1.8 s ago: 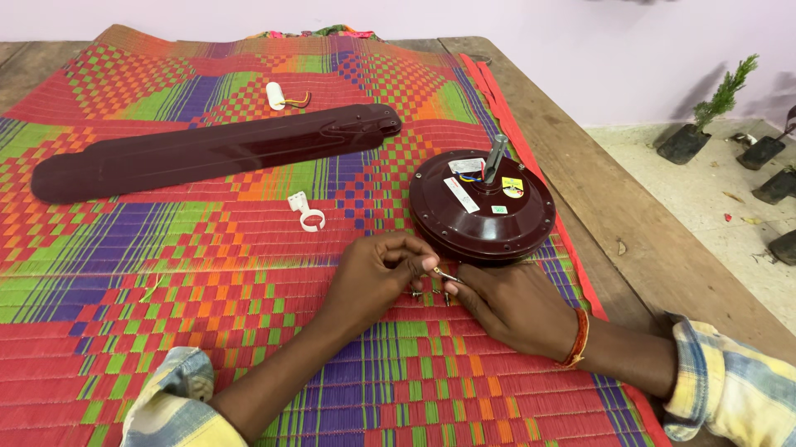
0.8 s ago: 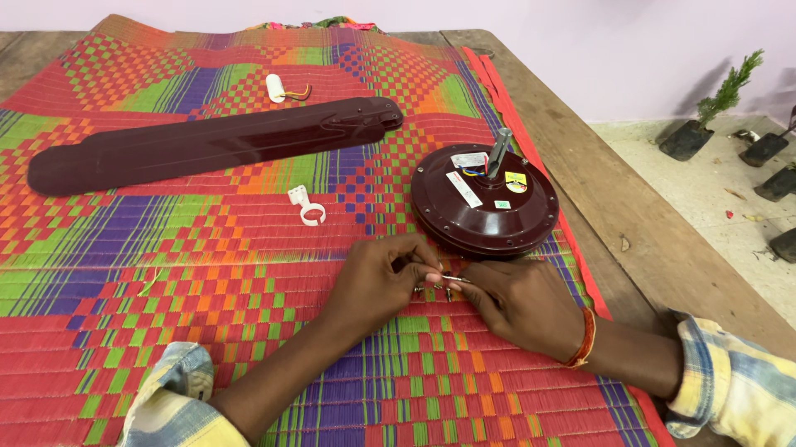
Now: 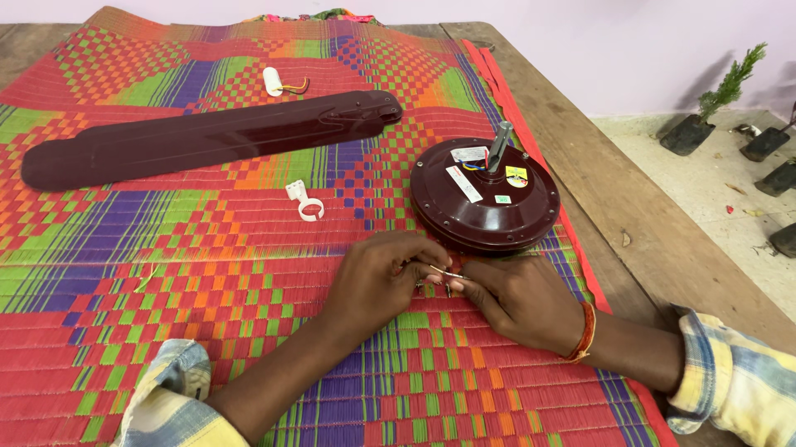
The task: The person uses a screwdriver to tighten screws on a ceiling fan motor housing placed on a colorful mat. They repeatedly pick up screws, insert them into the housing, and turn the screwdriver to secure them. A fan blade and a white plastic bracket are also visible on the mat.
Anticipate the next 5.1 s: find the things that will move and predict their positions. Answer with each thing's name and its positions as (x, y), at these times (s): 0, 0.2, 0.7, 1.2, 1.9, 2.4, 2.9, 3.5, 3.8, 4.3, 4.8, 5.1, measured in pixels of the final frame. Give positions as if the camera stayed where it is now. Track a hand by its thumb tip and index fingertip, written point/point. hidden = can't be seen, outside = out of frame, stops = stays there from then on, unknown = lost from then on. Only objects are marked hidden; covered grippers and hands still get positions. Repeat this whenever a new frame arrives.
left hand: (421, 267)/(440, 257) (423, 265)/(439, 260) (422, 272)/(442, 272) (436, 268)/(440, 263) (435, 254)/(436, 250) (428, 250)/(441, 247) (432, 245)/(438, 246) (443, 256)/(444, 253) (431, 266)/(447, 258) (432, 265)/(447, 256) (439, 266)/(450, 258) (441, 264)/(452, 259)
right hand: (459, 287)/(468, 287) (458, 288)/(463, 282) (455, 292)/(467, 291) (452, 286)/(467, 288) (451, 281)/(465, 284) (452, 280)/(454, 278) (453, 282)/(467, 288) (455, 283)/(453, 276) (457, 285)/(450, 274) (454, 286)/(453, 276) (454, 289)/(460, 282) (456, 290)/(458, 281)

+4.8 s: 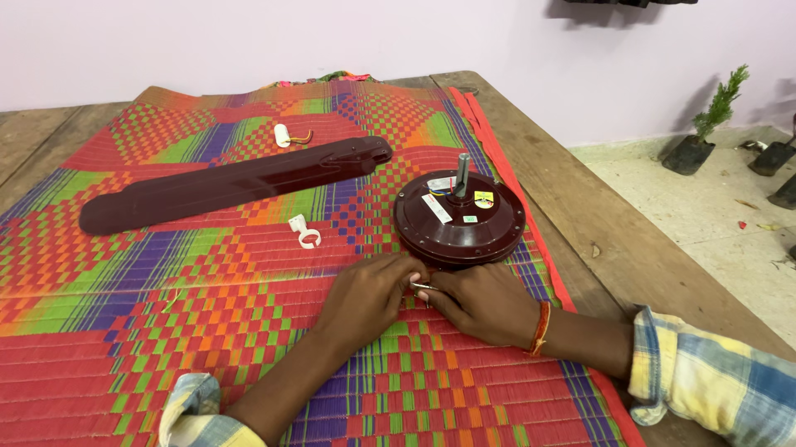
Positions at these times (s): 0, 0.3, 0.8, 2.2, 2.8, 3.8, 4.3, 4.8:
left hand: (409, 278)/(418, 270) (410, 277)/(419, 272) (401, 260)/(404, 253) (399, 270)/(404, 268) (398, 272)/(401, 276) stops

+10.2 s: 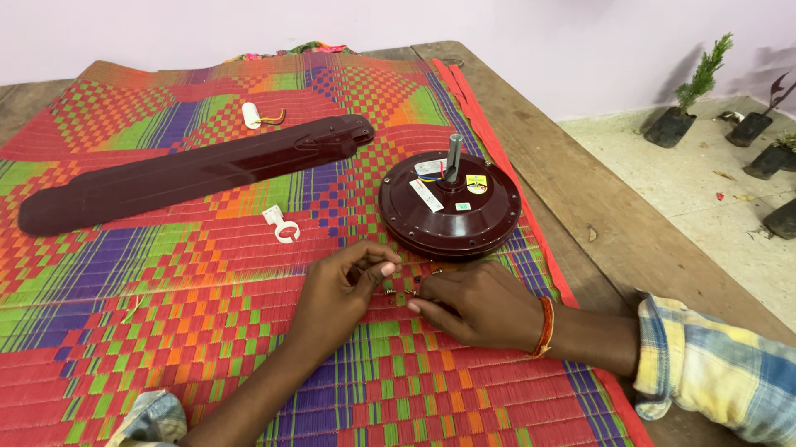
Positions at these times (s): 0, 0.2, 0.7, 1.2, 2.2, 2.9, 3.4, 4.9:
left hand: (394, 266)/(396, 263) (390, 261)/(387, 264) (347, 257)/(356, 252) (357, 259)/(355, 254) (343, 258)/(344, 250) (382, 269)/(389, 264) (400, 279)/(406, 277) (399, 285)/(401, 281)
right hand: (414, 312)/(436, 308) (415, 319)/(442, 313) (414, 316)/(435, 310) (413, 317)/(435, 312) (413, 317)/(437, 312) (420, 289)/(426, 288) (417, 290)/(422, 283) (415, 293)/(416, 282)

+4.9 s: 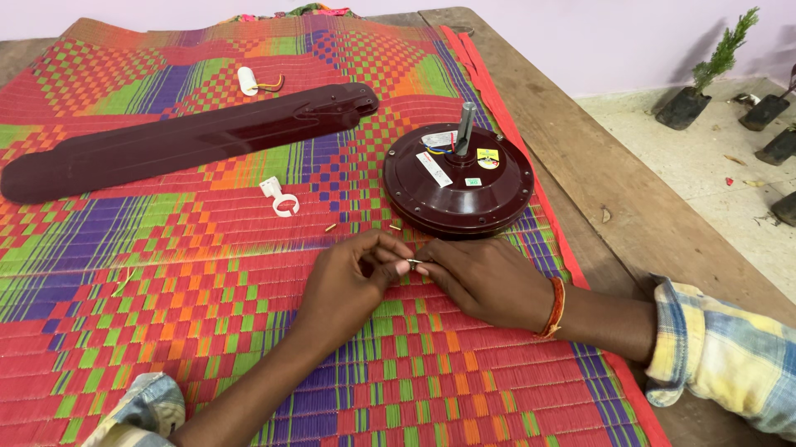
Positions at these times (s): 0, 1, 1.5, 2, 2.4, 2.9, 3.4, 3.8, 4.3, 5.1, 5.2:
left hand: (405, 265)/(407, 261) (400, 259)/(404, 255) (400, 260)/(406, 257) (401, 262)/(405, 256) (400, 264)/(406, 259) (396, 267)/(401, 254) (398, 270)/(398, 253) (396, 271)/(400, 251) (347, 231)/(344, 219) (390, 230)/(395, 231) (391, 234)/(395, 233)
right hand: (423, 274)/(423, 262) (421, 276)/(421, 265) (421, 276)/(424, 267) (420, 276)/(420, 265) (422, 277)/(423, 268) (434, 284)/(421, 270) (438, 287)/(417, 262) (434, 283)/(419, 261) (425, 280)/(427, 266) stops

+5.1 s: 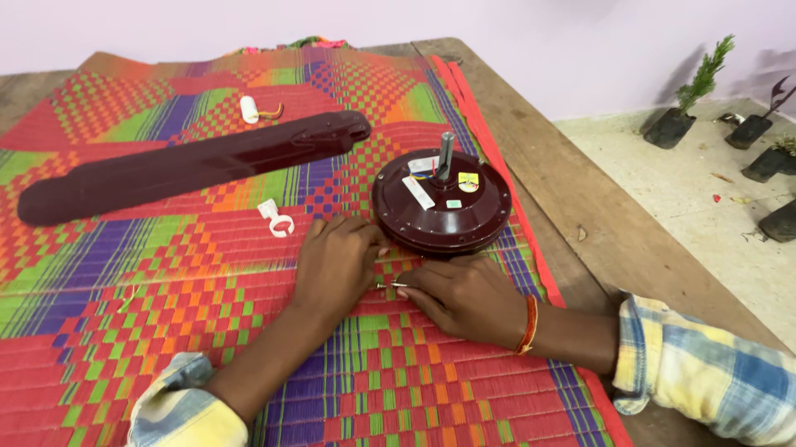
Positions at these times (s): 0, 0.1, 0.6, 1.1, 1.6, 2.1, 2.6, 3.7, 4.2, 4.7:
left hand: (375, 247)/(380, 248) (375, 251)/(379, 250) (380, 293)/(388, 285) (384, 296)/(385, 288) (382, 295)/(385, 289) (381, 299)/(384, 287) (380, 300)/(384, 283) (386, 299)/(384, 286) stops

